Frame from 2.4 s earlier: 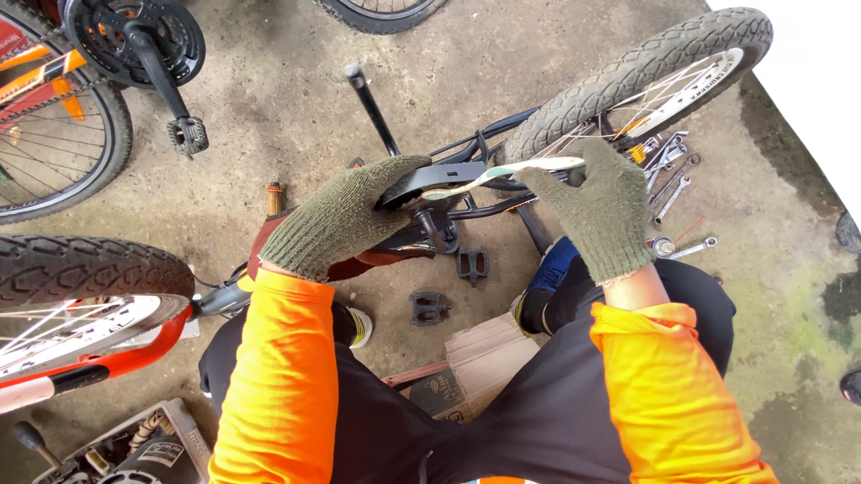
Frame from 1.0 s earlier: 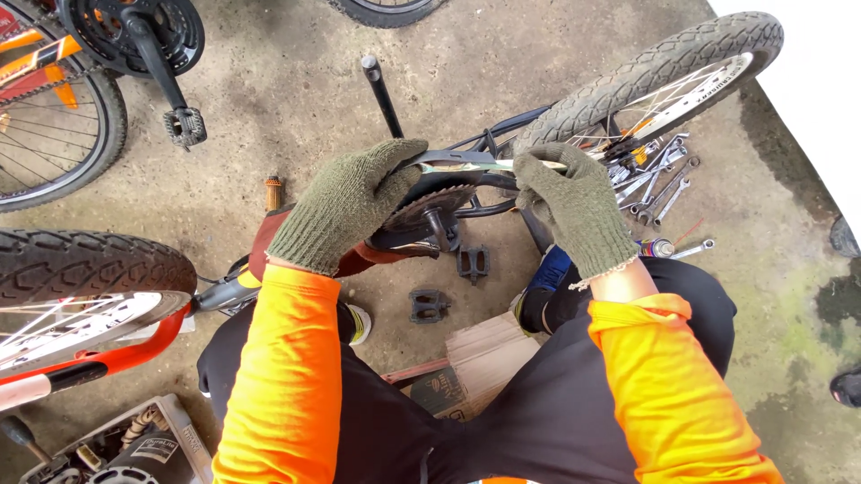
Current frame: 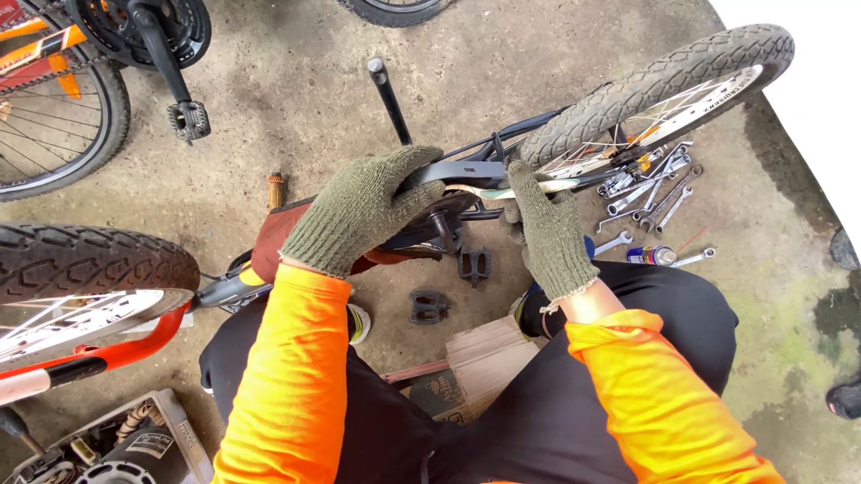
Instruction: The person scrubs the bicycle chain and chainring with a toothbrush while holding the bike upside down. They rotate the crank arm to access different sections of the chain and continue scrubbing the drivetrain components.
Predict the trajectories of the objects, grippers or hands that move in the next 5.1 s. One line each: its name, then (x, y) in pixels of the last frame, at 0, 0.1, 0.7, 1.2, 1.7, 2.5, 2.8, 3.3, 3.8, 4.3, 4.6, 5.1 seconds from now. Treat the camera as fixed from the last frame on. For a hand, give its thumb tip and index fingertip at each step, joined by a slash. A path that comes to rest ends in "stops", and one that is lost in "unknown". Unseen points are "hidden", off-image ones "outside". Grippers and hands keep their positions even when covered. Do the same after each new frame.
white and green toothbrush: (509, 192) (504, 194) (507, 186) (507, 183) (509, 180) (518, 171) (505, 176) (514, 174) stops
right hand: (519, 170)/(517, 179) (521, 175)/(512, 185) (527, 168)/(522, 173) (519, 158)/(511, 166) (524, 149)/(520, 163) (527, 141)/(525, 168) (510, 149)/(519, 180) (516, 147)/(528, 177) (529, 144)/(527, 161) (523, 138)/(525, 172) (518, 140)/(521, 174) (514, 141)/(518, 174)

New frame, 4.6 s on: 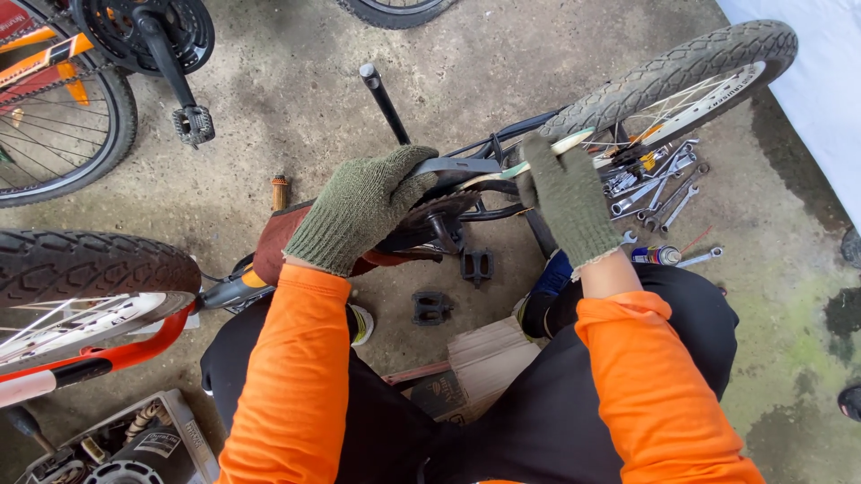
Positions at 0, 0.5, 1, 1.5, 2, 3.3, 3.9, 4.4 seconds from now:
white and green toothbrush: (519, 168) (516, 171) (501, 179) (500, 180) (510, 174) (526, 170) (535, 200) (492, 200)
left hand: (425, 175)/(429, 159) (423, 176)/(427, 162) (427, 178)/(430, 159) (427, 172)/(438, 149) (416, 156)/(425, 147) (436, 207)/(441, 159) (429, 190)/(435, 156) (419, 175)/(436, 149)
right hand: (519, 139)/(522, 173) (516, 140)/(520, 173) (507, 159)/(518, 173) (508, 153)/(517, 172) (517, 150)/(515, 182) (538, 142)/(545, 152) (539, 183)/(536, 181) (490, 205)/(499, 192)

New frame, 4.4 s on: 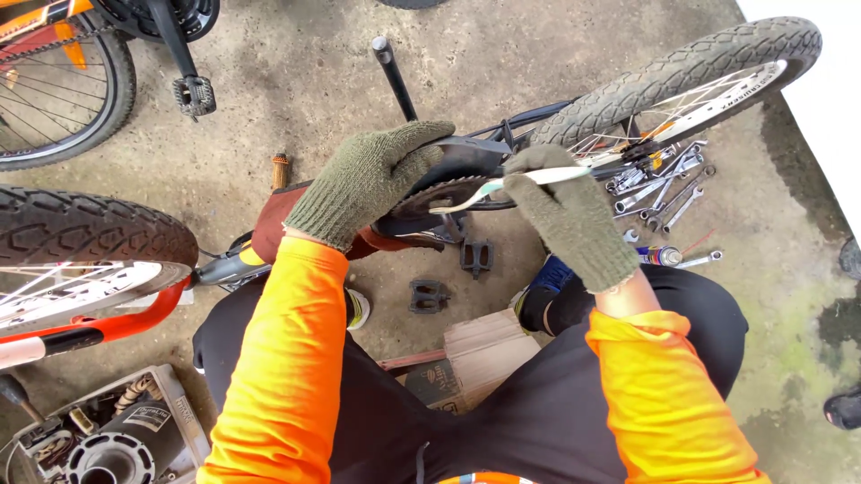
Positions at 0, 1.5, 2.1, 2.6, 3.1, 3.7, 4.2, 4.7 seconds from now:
white and green toothbrush: (504, 183) (462, 196) (499, 175) (495, 182) (481, 192) (475, 206) stops
left hand: (432, 153)/(451, 127) (427, 191)/(441, 135) (420, 195)/(421, 165) (425, 192)/(420, 170) (426, 187)/(423, 170) (425, 192)/(425, 165) (428, 189)/(425, 166) (432, 181)/(431, 153)
right hand: (503, 188)/(513, 175) (470, 187)/(468, 185) (507, 177)/(511, 161) (493, 180)/(503, 175) (476, 194)/(491, 184) (462, 196)/(472, 211) (471, 199)/(476, 203) (466, 209)/(475, 187)

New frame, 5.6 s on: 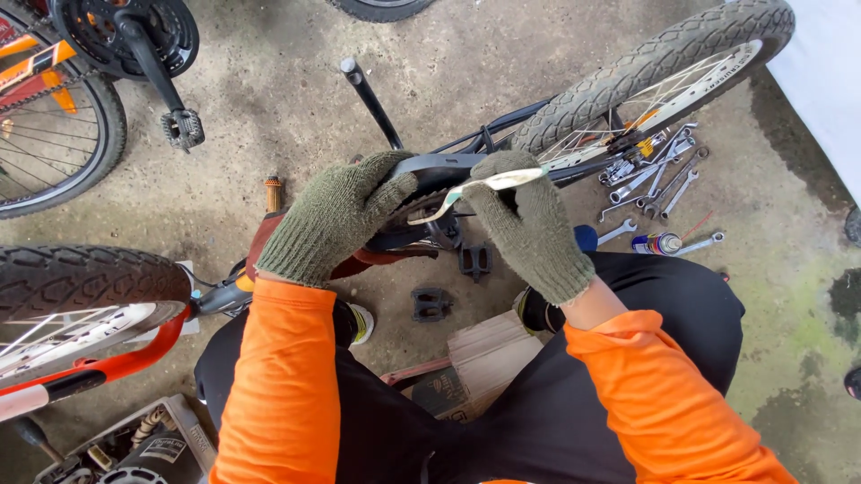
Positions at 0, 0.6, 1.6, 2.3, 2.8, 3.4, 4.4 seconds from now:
white and green toothbrush: (474, 186) (500, 159) (474, 173) (518, 146) (489, 173) (489, 207) (440, 241)
left hand: (401, 176)/(407, 155) (399, 171)/(411, 158) (395, 160)/(406, 149) (402, 177)/(410, 159) (398, 172)/(409, 154) (417, 209)/(421, 171) (378, 128)/(374, 112)
right hand: (468, 185)/(483, 172) (501, 152)/(505, 147) (474, 162)/(479, 158) (497, 142)/(515, 128) (479, 162)/(490, 143) (470, 219)/(483, 193) (435, 249)/(438, 230)

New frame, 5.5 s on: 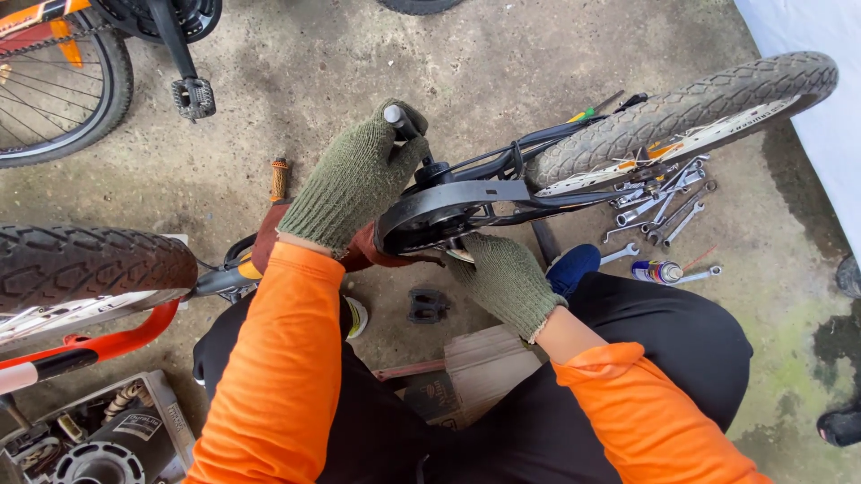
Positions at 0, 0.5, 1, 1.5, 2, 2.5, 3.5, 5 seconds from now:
white and green toothbrush: (457, 253) (460, 256) (459, 250) (460, 247) (465, 243) stops
black crank arm: (409, 133) (407, 127) (405, 114) (401, 112) (419, 106) (435, 108) (456, 102) (462, 101)
left hand: (422, 137)/(411, 136) (419, 137)/(415, 131) (417, 128)/(416, 106) (411, 122)/(409, 100) (426, 156)/(415, 124) (432, 164)/(426, 181) (426, 154)/(431, 156) (436, 167)/(446, 157)
right hand: (451, 261)/(461, 242) (453, 260)/(464, 247) (456, 258)/(462, 244) (451, 253)/(463, 247) (446, 249)/(458, 246) (446, 243)/(451, 243) (442, 247)/(438, 251) (445, 245)/(440, 250)

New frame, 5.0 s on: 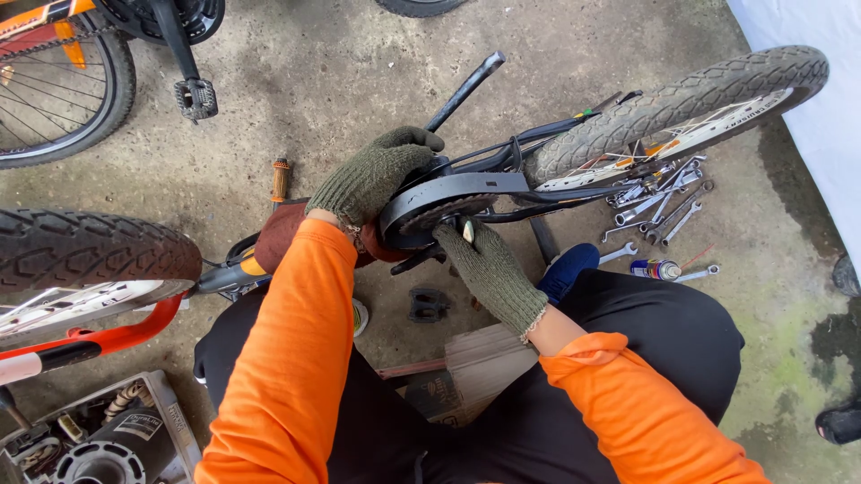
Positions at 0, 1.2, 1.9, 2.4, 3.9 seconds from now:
white and green toothbrush: (468, 231) (625, 168) (520, 78) (469, 102) (487, 106)
black crank arm: (461, 94) (463, 104) (466, 106) (480, 103) (474, 105)
left hand: (436, 159)/(445, 150) (424, 149)/(430, 132) (421, 123)/(432, 116) (429, 131)/(440, 130) (431, 142)/(438, 133)
right hand: (444, 237)/(439, 243) (621, 141)/(603, 156) (504, 67)/(497, 80) (444, 103)/(441, 115) (454, 118)/(454, 128)

